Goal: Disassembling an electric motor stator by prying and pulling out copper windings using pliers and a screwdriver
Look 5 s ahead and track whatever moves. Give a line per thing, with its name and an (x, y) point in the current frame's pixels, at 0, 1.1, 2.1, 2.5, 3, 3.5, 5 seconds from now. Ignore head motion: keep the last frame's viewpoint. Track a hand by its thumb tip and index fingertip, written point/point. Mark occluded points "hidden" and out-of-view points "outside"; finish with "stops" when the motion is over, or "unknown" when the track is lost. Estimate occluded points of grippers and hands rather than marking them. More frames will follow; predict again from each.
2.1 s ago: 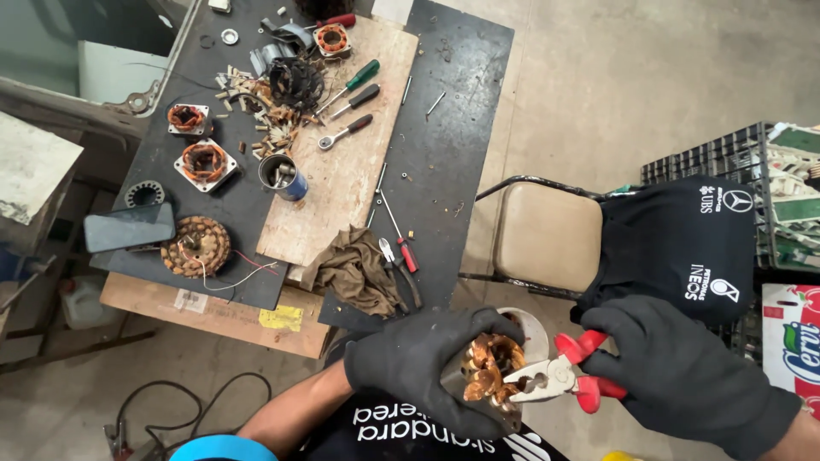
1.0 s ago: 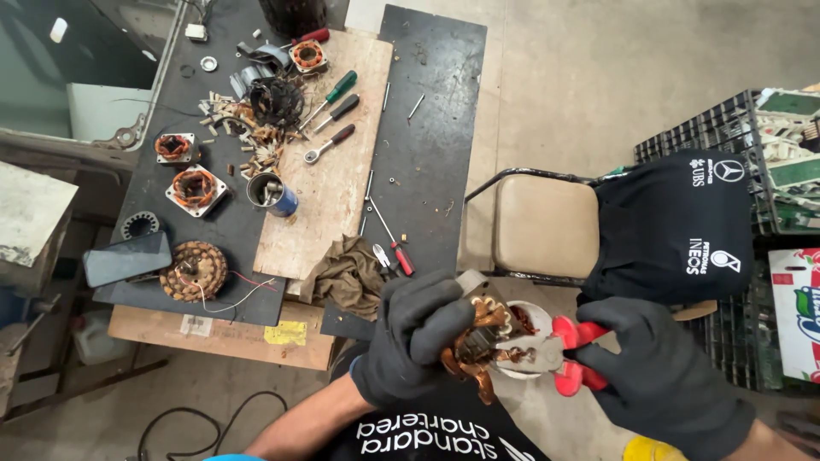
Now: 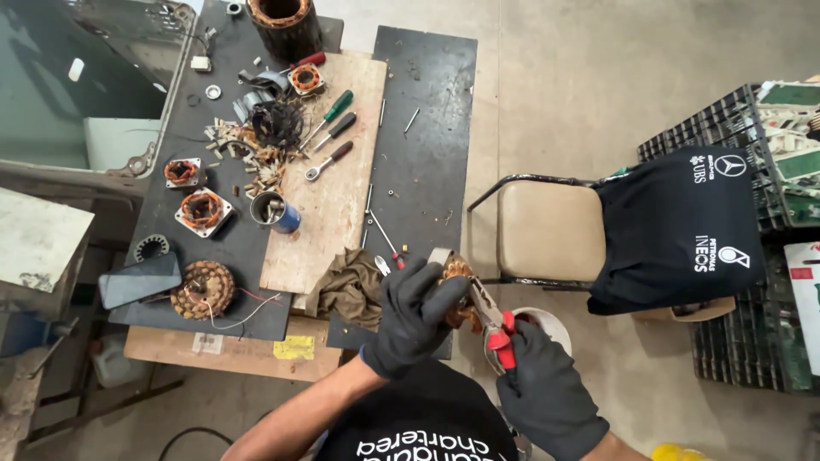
square stator with loose copper windings: (454, 289) (446, 269) (422, 234) (429, 247) (432, 268) (423, 263) (402, 258)
red-handled combination pliers: (498, 328) (493, 295) (489, 324) (504, 287) (527, 294) (583, 263) (507, 266)
left hand: (444, 291)/(458, 279) (458, 290)/(430, 232) (388, 215)/(414, 211) (409, 226)/(438, 223) (435, 295)/(427, 246) (395, 244)/(415, 245) (383, 257)/(393, 238)
right hand: (507, 372)/(504, 322) (508, 336)/(499, 291) (500, 437)/(477, 396) (528, 327)/(502, 288) (554, 312)/(534, 291) (604, 262)/(602, 240) (526, 257)/(520, 234)

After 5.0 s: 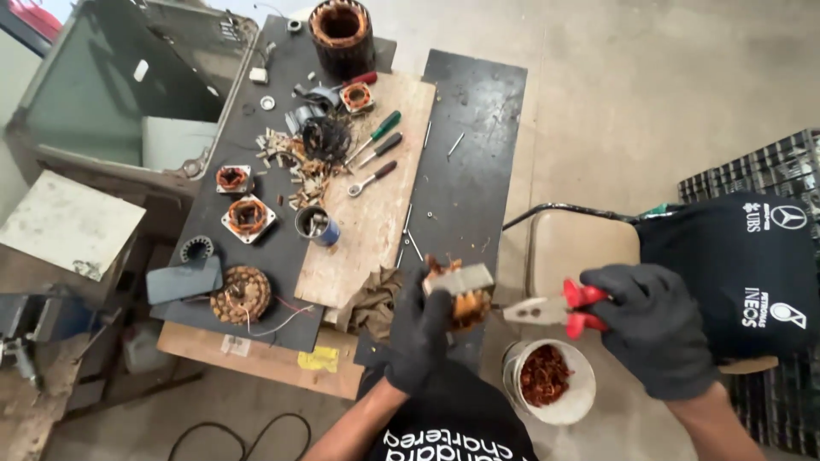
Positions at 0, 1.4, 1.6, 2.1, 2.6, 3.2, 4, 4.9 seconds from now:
square stator with loose copper windings: (461, 291) (476, 296) (479, 289) (495, 311) (495, 315) (497, 340) (496, 360) (494, 367)
red-handled combination pliers: (566, 310) (526, 325) (524, 322) (541, 341) (528, 341) (510, 378) (500, 398) (490, 405)
left hand: (445, 289)/(451, 268) (466, 294)/(459, 267) (466, 280)/(471, 263) (502, 281)/(491, 298) (496, 278)/(487, 290) (517, 324)/(496, 324) (495, 338)/(485, 342) (494, 339)/(484, 345)
right hand: (587, 303)/(585, 279) (558, 352)/(532, 322) (549, 347)/(532, 312) (581, 388)/(551, 368) (548, 377)/(547, 367) (517, 405)/(509, 397) (500, 426)/(495, 416) (484, 438)/(490, 412)

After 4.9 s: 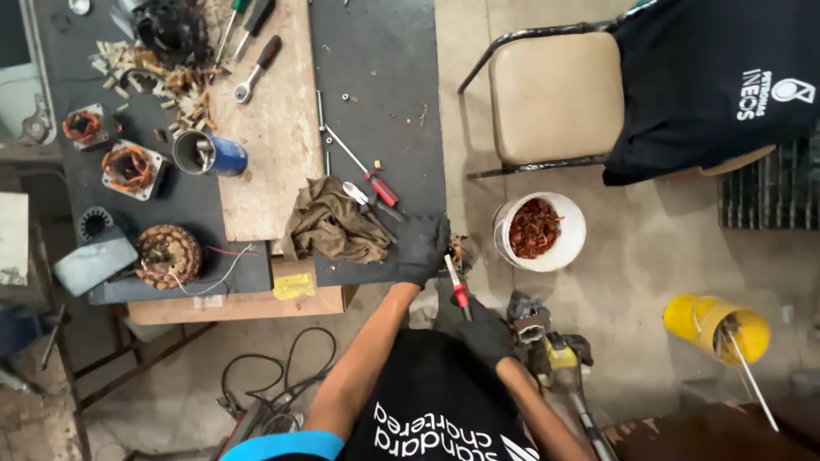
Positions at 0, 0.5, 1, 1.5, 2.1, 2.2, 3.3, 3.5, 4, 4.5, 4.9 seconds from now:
red-handled combination pliers: (459, 291) (462, 294) (463, 303) (447, 293) (449, 294) (451, 294) (454, 293) (455, 291) (464, 281) (465, 277) (467, 274)
left hand: (447, 224)/(440, 233) (447, 224)/(439, 232) (445, 223)/(436, 233) (435, 227)/(429, 237) (430, 227)/(421, 238) (431, 229)/(423, 241) (440, 219)/(429, 231) (442, 216)/(436, 226) (449, 208)/(436, 220) (438, 209)/(433, 219) (435, 216)/(421, 211)
right hand: (456, 324)/(463, 296) (469, 335)/(454, 320) (481, 354)/(474, 339) (444, 360)/(455, 344) (447, 321)/(420, 307) (444, 318)/(419, 305) (445, 306)/(452, 300) (446, 303)/(456, 289) (457, 296)/(466, 275) (458, 290)/(471, 271) (461, 294)/(484, 265)

